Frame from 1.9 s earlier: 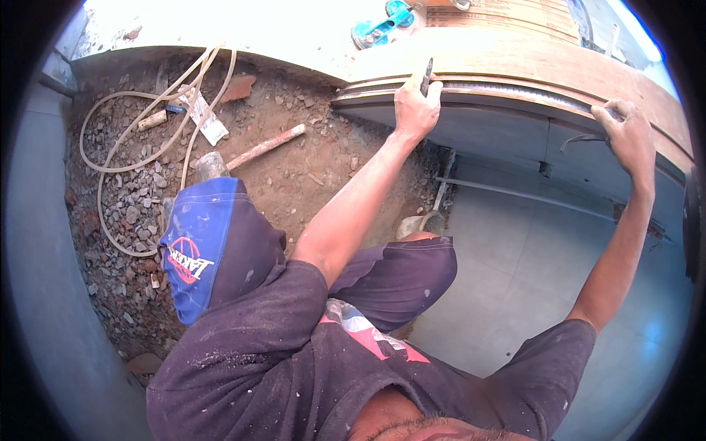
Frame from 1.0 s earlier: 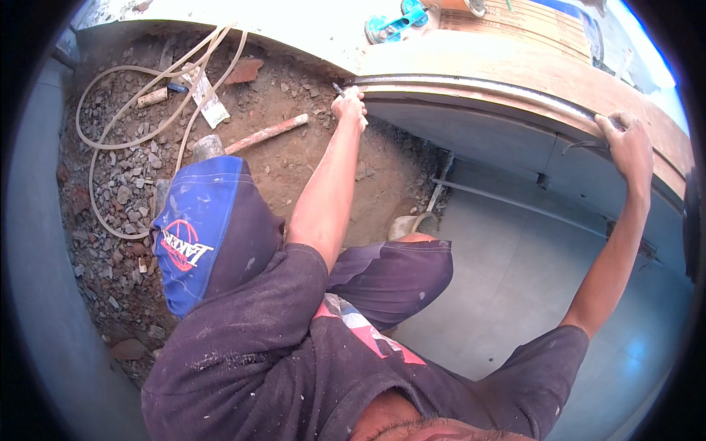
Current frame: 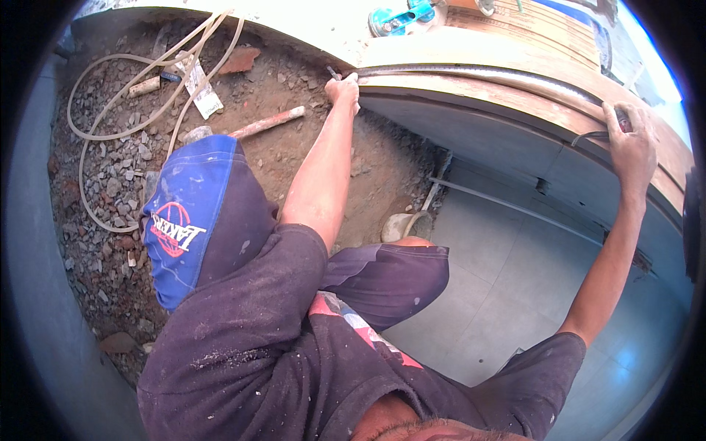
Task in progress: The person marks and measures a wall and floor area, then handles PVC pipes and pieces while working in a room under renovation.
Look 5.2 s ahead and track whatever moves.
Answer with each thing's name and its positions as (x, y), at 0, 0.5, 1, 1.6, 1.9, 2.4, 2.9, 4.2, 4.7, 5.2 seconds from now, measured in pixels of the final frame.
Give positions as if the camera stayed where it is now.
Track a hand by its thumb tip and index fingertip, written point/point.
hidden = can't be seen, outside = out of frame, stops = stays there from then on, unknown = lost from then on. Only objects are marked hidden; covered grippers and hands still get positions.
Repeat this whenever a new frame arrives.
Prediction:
red tape measure: (623, 121) (624, 115) (623, 119) (626, 166) (620, 182) (619, 176) (620, 164) (624, 147) (638, 138) (644, 127)
right hand: (612, 109)/(623, 104) (612, 101)/(624, 99) (610, 106)/(624, 110) (611, 144)/(622, 146) (608, 157)/(617, 156) (606, 154)/(616, 153) (606, 143)/(618, 144) (609, 130)/(624, 136) (625, 125)/(640, 130) (631, 116)/(642, 131)

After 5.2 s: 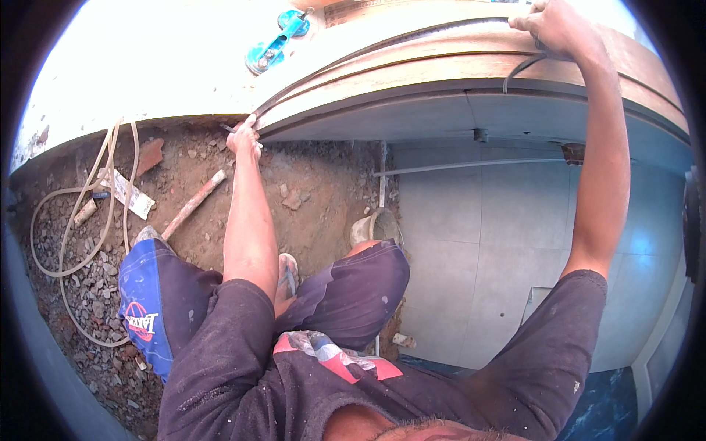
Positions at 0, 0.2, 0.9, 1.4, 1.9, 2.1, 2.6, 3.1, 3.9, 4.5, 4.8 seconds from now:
red tape measure: (545, 26) (549, 18) (545, 44) (542, 48) (545, 51) (544, 51) (529, 48) (526, 47) (522, 45) stops
black and white marker pen: (239, 133) (238, 134) (239, 135) (238, 134) (239, 133) (240, 134) (240, 133) (240, 133) (240, 134) (331, 98) (373, 88)
left hand: (254, 114)/(247, 122) (254, 116)/(246, 123) (255, 116)/(249, 122) (255, 116)/(248, 122) (258, 116)/(248, 123) (256, 116)/(249, 121) (256, 116)/(249, 121) (255, 116)/(248, 122) (250, 117)/(248, 125) (334, 104)/(339, 104) (377, 98)/(380, 89)
right hand: (521, 24)/(542, 32) (526, 20)/(530, 20) (526, 43)/(548, 49) (523, 44)/(542, 42) (522, 47)/(545, 45) (520, 48)/(546, 46) (509, 46)/(533, 43) (507, 44)/(529, 42) (505, 46)/(525, 36) stops

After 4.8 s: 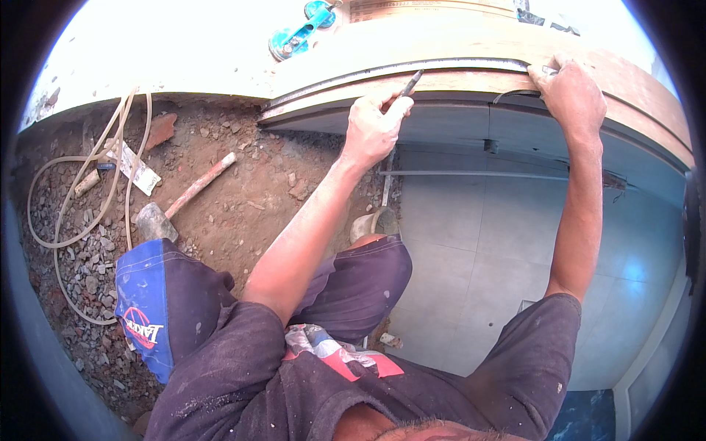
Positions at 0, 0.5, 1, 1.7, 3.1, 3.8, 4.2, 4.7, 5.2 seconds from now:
black and white marker pen: (403, 92) (414, 123) (386, 81) (380, 64) (387, 62) (392, 63) (392, 67) (392, 62) (396, 62)
left hand: (406, 103)/(409, 93) (416, 108)/(427, 100) (411, 86)/(414, 82) (402, 64)/(409, 62) (408, 61)/(409, 66) (413, 63)/(413, 66) stops

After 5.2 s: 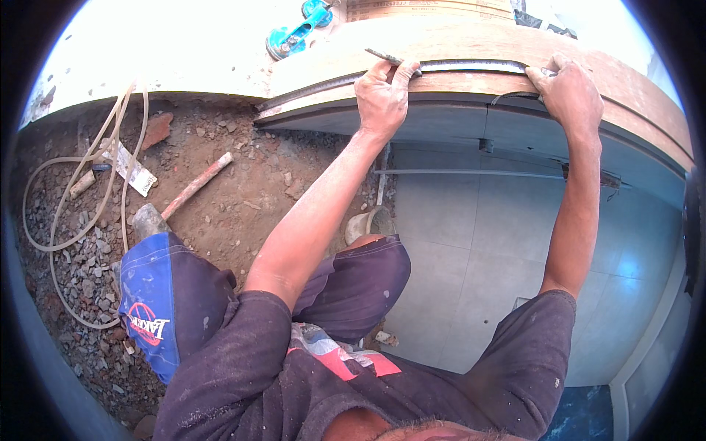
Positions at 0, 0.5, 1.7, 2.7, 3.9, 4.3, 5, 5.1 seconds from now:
black and white marker pen: (394, 62) (375, 56) (371, 64) (257, 116) (250, 115) (250, 116) (239, 128) (240, 126)
left hand: (413, 64)/(412, 65) (398, 56)/(399, 62) (388, 63)/(392, 68) (262, 106)/(274, 110) (250, 107)/(263, 104) (249, 108)/(261, 105) (242, 120)/(252, 119) (243, 119)/(252, 119)

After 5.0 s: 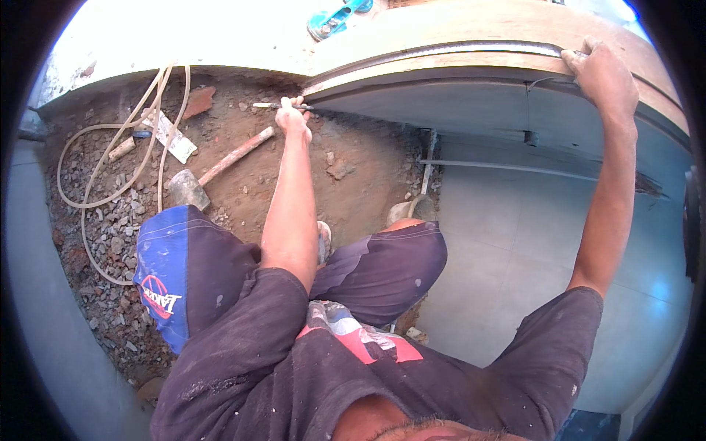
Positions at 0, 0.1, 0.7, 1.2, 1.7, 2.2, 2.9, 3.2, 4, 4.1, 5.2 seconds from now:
red tape measure: (584, 57) (583, 57) (620, 78) (626, 77) (617, 60) (618, 57) (615, 58) (614, 60) (615, 63) (615, 61) (557, 119)
black and white marker pen: (282, 106) (283, 104) (284, 94) (291, 81) (293, 78) (291, 79) (293, 76) (294, 77) (295, 77) (295, 76) (271, 65)
left hand: (286, 98)/(295, 98) (287, 97)/(295, 98) (292, 88)/(299, 92) (301, 75)/(307, 80) (301, 74)/(307, 77) (300, 74)/(306, 75) (302, 70)/(308, 73) (302, 71)/(309, 74) (303, 70)/(312, 73) (303, 70)/(311, 73) (271, 57)/(279, 57)
right hand: (571, 53)/(589, 49) (572, 52)/(590, 46) (599, 68)/(613, 77) (611, 69)/(627, 80) (602, 63)/(617, 62) (602, 51)/(619, 63) (596, 46)/(613, 51) (600, 56)/(617, 64) (599, 57)/(613, 62) (600, 58)/(613, 63) (535, 108)/(543, 112)

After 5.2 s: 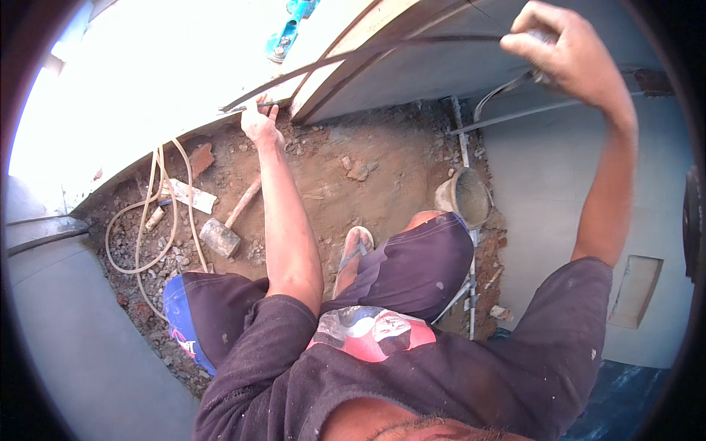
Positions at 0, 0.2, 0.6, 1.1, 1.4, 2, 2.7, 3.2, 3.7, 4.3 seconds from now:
red tape measure: (543, 46) (471, 115) (356, 199) (309, 202) (292, 204) (305, 189) (250, 118) (238, 105) stops
black and white marker pen: (254, 107) (245, 108) (271, 131) (262, 168) (257, 160) (293, 151) (345, 151) (337, 161) (276, 137) (259, 112)
left hand: (250, 100)/(258, 96) (243, 102)/(251, 99) (280, 125)/(283, 133) (277, 171)/(271, 173) (275, 170)/(271, 174) (306, 194)/(292, 187) (248, 118)/(240, 122) (222, 111)/(210, 115) (163, 133)/(150, 134) (204, 334)/(202, 334)
right hand: (508, 44)/(526, 45) (446, 117)/(458, 111) (337, 183)/(342, 188) (288, 186)/(287, 177) (273, 185)/(268, 178) (289, 169)/(286, 172) (332, 166)/(330, 170) (327, 181)/(326, 183) (278, 151)/(280, 153) (268, 126)/(274, 116)

